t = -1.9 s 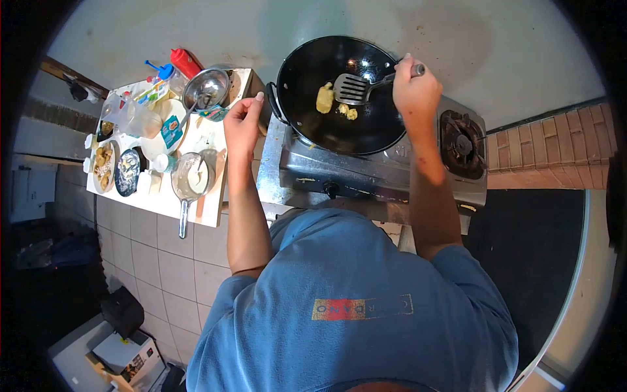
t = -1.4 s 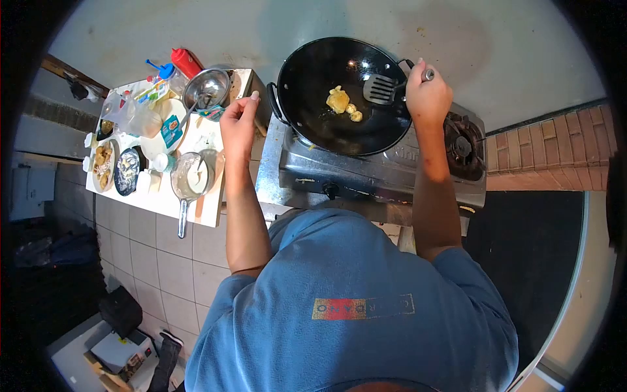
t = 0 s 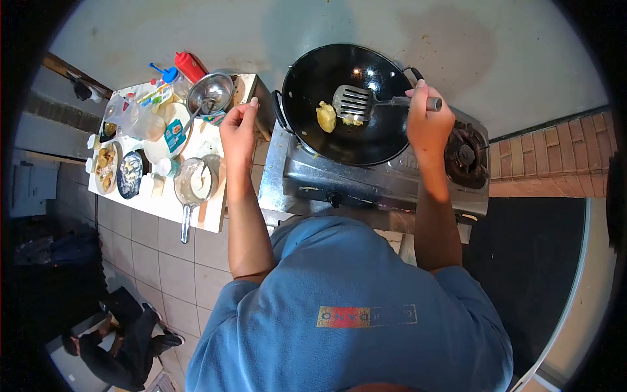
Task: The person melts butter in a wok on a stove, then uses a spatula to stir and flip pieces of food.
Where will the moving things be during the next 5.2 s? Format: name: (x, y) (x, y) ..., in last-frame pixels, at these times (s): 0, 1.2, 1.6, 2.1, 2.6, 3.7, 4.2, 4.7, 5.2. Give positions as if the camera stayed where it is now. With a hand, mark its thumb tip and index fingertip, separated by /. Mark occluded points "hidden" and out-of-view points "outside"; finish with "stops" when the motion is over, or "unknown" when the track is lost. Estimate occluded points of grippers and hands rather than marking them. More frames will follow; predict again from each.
slotted metal spatula: (376, 103) (392, 103) (393, 90) (391, 92) (391, 94) (387, 96) (387, 101) (382, 94) (379, 104)
large battered food piece: (326, 117) (340, 110) (340, 110) (340, 110) (340, 110) (340, 110) (338, 111) (334, 110) (351, 122)
right hand: (423, 81)/(414, 91) (420, 80)/(421, 98) (421, 62)/(421, 79) (420, 66)/(421, 82) (417, 66)/(419, 83) (417, 65)/(417, 80) (410, 69)/(412, 83) (421, 67)/(415, 79) (428, 73)/(420, 84)

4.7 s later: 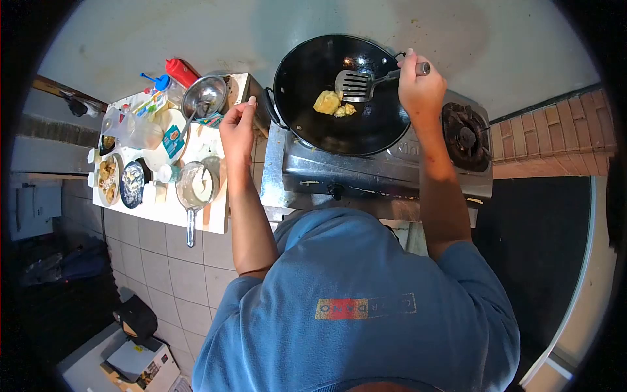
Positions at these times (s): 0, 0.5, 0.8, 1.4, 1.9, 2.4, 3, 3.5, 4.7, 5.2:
slotted metal spatula: (373, 81) (370, 92) (392, 93) (381, 99) (379, 82) (363, 65) (357, 88) (355, 92) (372, 105) (379, 92)
large battered food piece: (326, 102) (343, 113) (346, 106) (334, 103) (335, 104) (333, 106) (346, 100) (350, 95) (353, 96) (340, 81)
small battered food bits: (345, 111) (347, 101) (348, 95) (347, 95) (338, 89) (320, 90) (329, 96) (329, 96) (329, 96) (334, 95)
right hand: (411, 51)/(406, 64) (417, 56)/(411, 68) (421, 60)/(424, 81) (403, 59)/(407, 75) (395, 52)/(401, 67) (381, 44)/(386, 55) (377, 57)/(385, 75) (361, 76)/(371, 87) (396, 114)/(399, 113) (394, 105)/(398, 104)

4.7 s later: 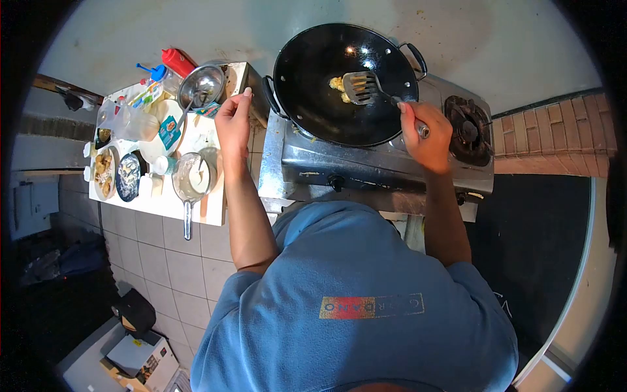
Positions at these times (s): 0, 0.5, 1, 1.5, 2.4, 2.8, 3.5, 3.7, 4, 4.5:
slotted metal spatula: (377, 95) (384, 82) (388, 90) (387, 98) (393, 88) (392, 76) (393, 77) (387, 73) (391, 77) (392, 77)
large battered food piece: (357, 85) (343, 70) (340, 82) stops
small battered food bits: (338, 86) (338, 83) (350, 97) (343, 99) (353, 92) stops
right hand: (402, 105)/(405, 105) (399, 95)/(404, 96) (409, 86)/(410, 91) (423, 90)/(420, 98) (422, 83)/(422, 89) (418, 50)/(421, 65) (415, 46)/(418, 65) (414, 43)/(416, 60) (411, 45)/(415, 61) (416, 44)/(417, 62)

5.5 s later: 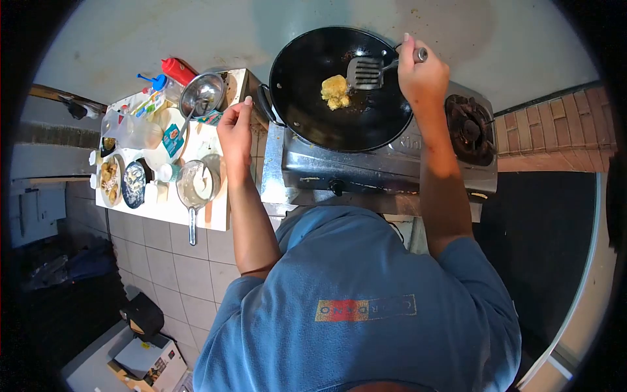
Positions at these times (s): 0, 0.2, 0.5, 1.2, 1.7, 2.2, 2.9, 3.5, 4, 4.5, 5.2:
slotted metal spatula: (380, 71) (382, 78) (382, 81) (364, 71) (381, 65) (379, 79) (381, 65) (387, 63) (377, 58) (376, 65) (378, 74)
large battered food piece: (334, 86) (334, 86) (334, 86) (317, 78) (332, 94) stops
right hand: (404, 37)/(408, 56) (402, 39)/(408, 56) (402, 42)/(404, 57) (399, 33)/(395, 48) (415, 33)/(415, 53) (405, 38)/(408, 55) (413, 37)/(414, 55) (402, 33)/(410, 49) (398, 28)/(404, 42) (401, 31)/(406, 46) (399, 36)/(402, 48)

